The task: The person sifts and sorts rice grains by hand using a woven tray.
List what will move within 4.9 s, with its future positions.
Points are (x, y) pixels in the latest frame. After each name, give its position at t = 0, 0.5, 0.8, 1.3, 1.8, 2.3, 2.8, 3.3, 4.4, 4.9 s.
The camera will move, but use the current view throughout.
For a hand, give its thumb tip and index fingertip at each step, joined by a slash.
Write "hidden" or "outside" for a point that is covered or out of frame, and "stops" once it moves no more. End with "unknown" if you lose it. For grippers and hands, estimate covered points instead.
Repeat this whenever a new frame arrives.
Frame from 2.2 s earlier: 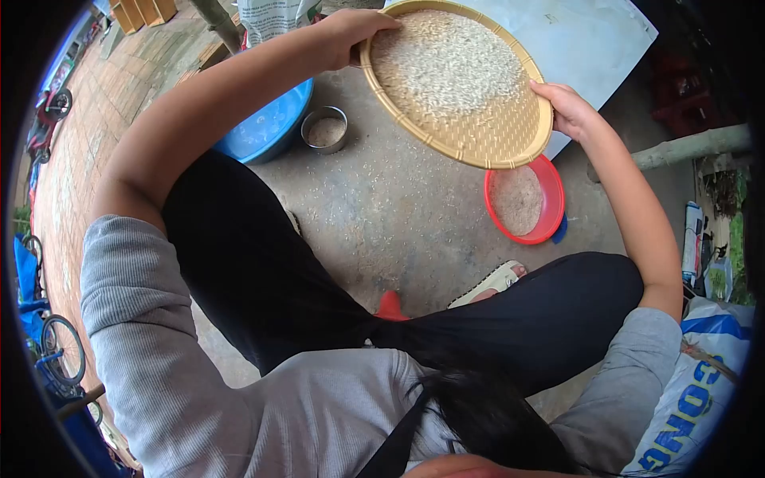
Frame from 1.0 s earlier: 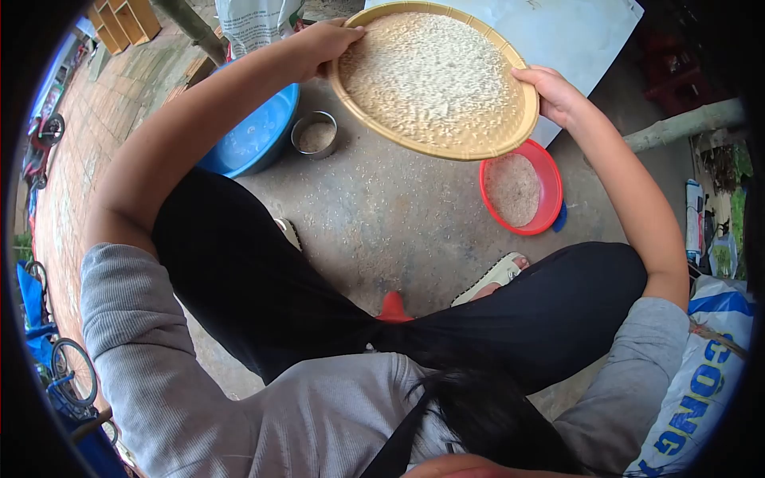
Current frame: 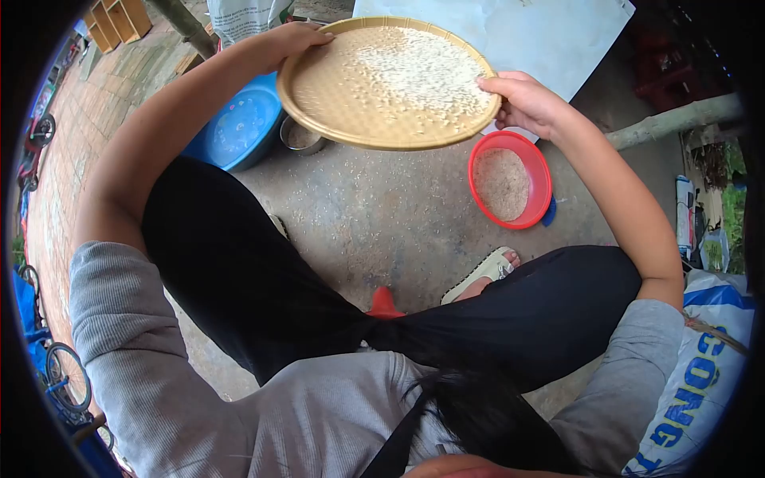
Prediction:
round woven tray: (388, 82) (390, 82) (395, 78) (406, 78) (430, 74) (396, 71) (401, 70) (429, 74) (436, 139) (414, 139)
left hand: (334, 36)/(338, 42) (334, 37)/(334, 43) (340, 27)/(341, 34) (339, 26)/(343, 31) (350, 21)/(353, 22) (335, 24)/(340, 29) (336, 29)/(340, 36) (353, 31)/(355, 36) (389, 87)/(379, 86) (375, 104)/(369, 106)
right hand: (482, 82)/(475, 90) (486, 83)/(477, 90) (491, 81)/(482, 89) (501, 72)/(491, 80) (502, 63)/(491, 70) (493, 63)/(481, 72) (493, 64)/(487, 78) (514, 64)/(503, 74) (498, 156)/(493, 163) (467, 149)/(473, 146)

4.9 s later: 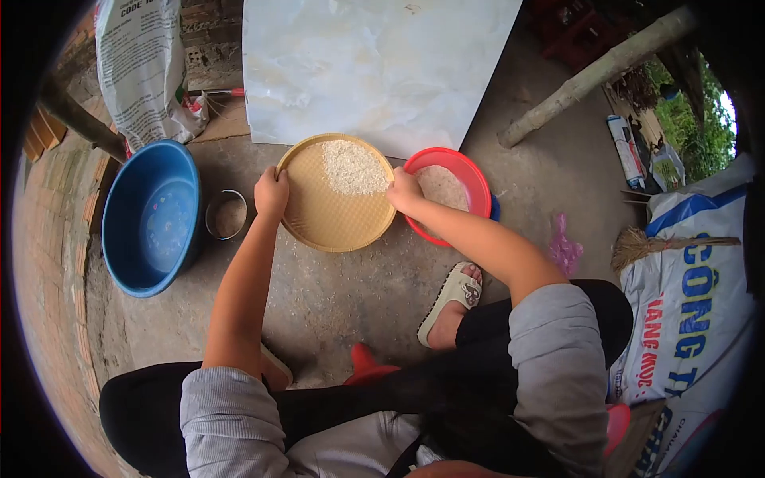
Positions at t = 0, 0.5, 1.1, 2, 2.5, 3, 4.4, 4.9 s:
round woven tray: (336, 192) (331, 219) stops
left hand: (286, 171)/(281, 174) (285, 215)/(281, 221) (327, 218)/(317, 199) (314, 209)/(315, 202) (300, 218)/(308, 219) (301, 219)/(311, 219) (296, 195)/(305, 191) (318, 160)/(331, 169)
right hand: (392, 184)/(397, 179) (372, 199)/(371, 188) (346, 221)/(353, 198) (337, 217)/(335, 213) (339, 222)/(334, 206) (349, 229)/(347, 226) (307, 203)/(306, 197) (335, 196)/(317, 201)

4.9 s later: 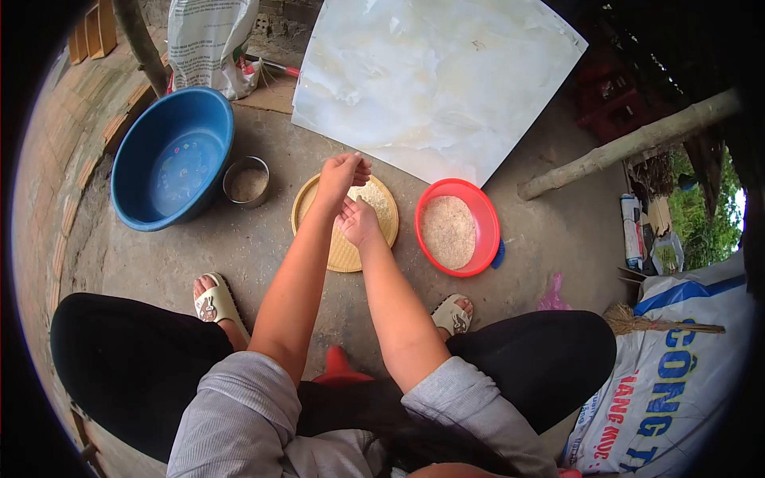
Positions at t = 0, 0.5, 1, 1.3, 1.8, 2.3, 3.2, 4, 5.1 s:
left hand: (359, 153)/(367, 165) (374, 169)/(380, 185) (358, 210)/(354, 196) (343, 231)/(338, 210) (351, 222)/(348, 220) (363, 235)/(358, 209) (352, 196)/(366, 197) (337, 183)/(343, 198) (232, 142)/(241, 164)
right hand: (359, 195)/(340, 195) (362, 206)/(345, 206) (365, 208)/(355, 207) (368, 211)/(356, 209) (372, 214)/(360, 212) (380, 215)/(368, 212) (379, 200)/(366, 203) (351, 195)/(366, 175) (337, 216)/(351, 198)

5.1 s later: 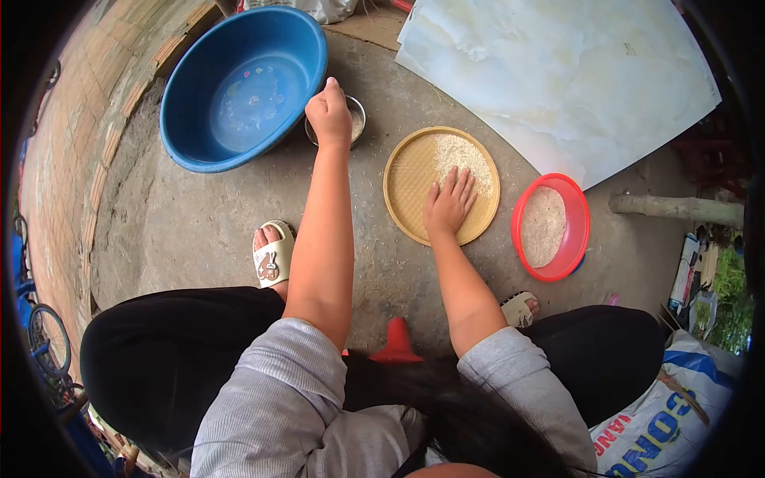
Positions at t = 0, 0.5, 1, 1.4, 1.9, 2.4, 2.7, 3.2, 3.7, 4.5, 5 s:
left hand: (328, 80)/(337, 109) (397, 94)/(380, 74) (455, 165)/(454, 141) (478, 170)/(483, 163) (505, 190)/(503, 173) (444, 192)/(447, 184) (483, 194)/(485, 182) (448, 197)/(451, 191) (457, 179)/(458, 166) (458, 192)/(461, 169) (462, 193)/(465, 186)
right hand: (437, 185)/(458, 168) (443, 186)/(462, 169) (489, 184)/(491, 174) (490, 183)/(492, 177) (496, 180)/(482, 177) (483, 200)/(470, 194) (481, 188)/(470, 184) (479, 192)/(469, 187) (490, 187)/(480, 184) (488, 191)/(477, 185) (485, 195)/(473, 188)

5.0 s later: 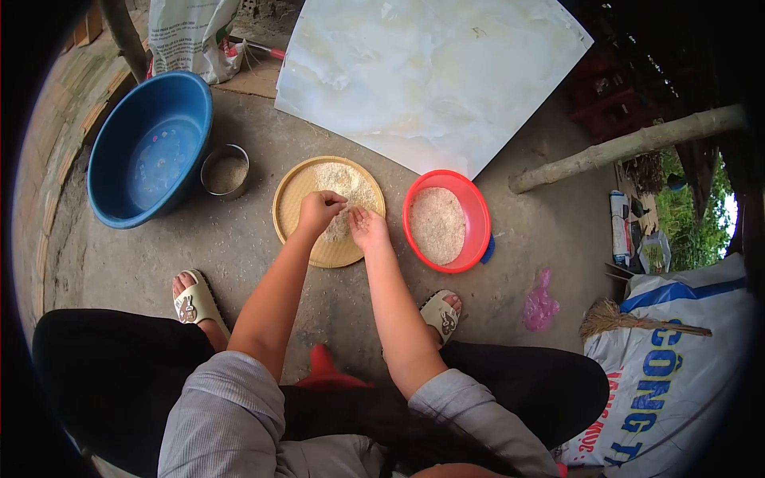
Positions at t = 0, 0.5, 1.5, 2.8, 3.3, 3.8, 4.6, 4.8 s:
round woven tray: (329, 212) (329, 212) (329, 212) (339, 188) (336, 177) (332, 155) (114, 166) (109, 145)
left hand: (342, 209)/(344, 202) (451, 254)/(456, 242) (511, 427)/(471, 431) (284, 184)/(277, 186) (278, 170)/(284, 166) (271, 155)/(274, 145) (106, 183)/(98, 176) (108, 182)/(97, 161)
right hand: (371, 209)/(358, 205) (372, 208)/(362, 204) (358, 198)/(349, 194) (390, 201)/(395, 197) (393, 192)/(390, 190) (400, 164)/(392, 159) (294, 223)/(308, 201) (294, 221)/(309, 200)

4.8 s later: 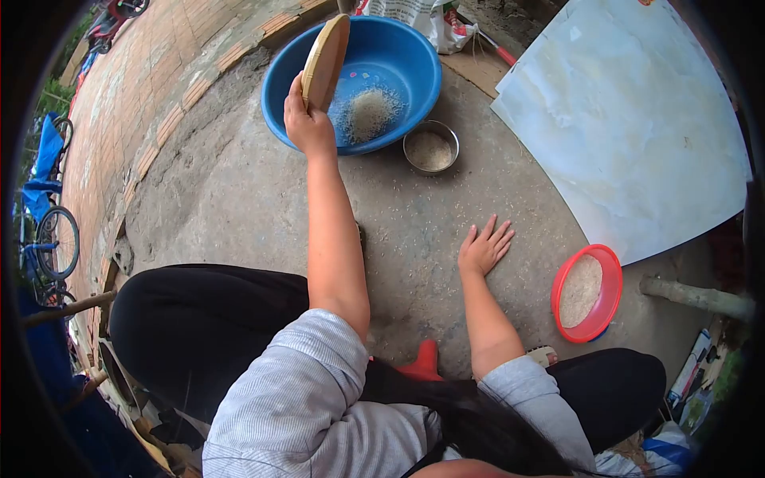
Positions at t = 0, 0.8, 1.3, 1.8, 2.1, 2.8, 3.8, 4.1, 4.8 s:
round woven tray: (325, 66) (519, 192) (512, 216) (520, 225) stops
red plastic colander: (587, 293) (587, 293) (589, 295) (633, 204) (662, 231) (681, 186) (593, 155) (562, 181) (565, 186)
left hand: (309, 102)/(303, 75) (476, 183)/(474, 174) (477, 198)/(461, 183) (622, 125)/(613, 118) (618, 191)/(606, 151) (624, 139)/(632, 96) (548, 120)/(547, 103) (521, 153)/(519, 144) (519, 148)/(540, 129)
right hand: (476, 228)/(498, 216) (552, 267)/(549, 263) (564, 286)/(564, 274) (600, 249)/(592, 228) (689, 276)/(679, 271) (713, 234)/(691, 228) (624, 206)/(623, 193) (591, 217)/(589, 208) (589, 230)/(591, 226)

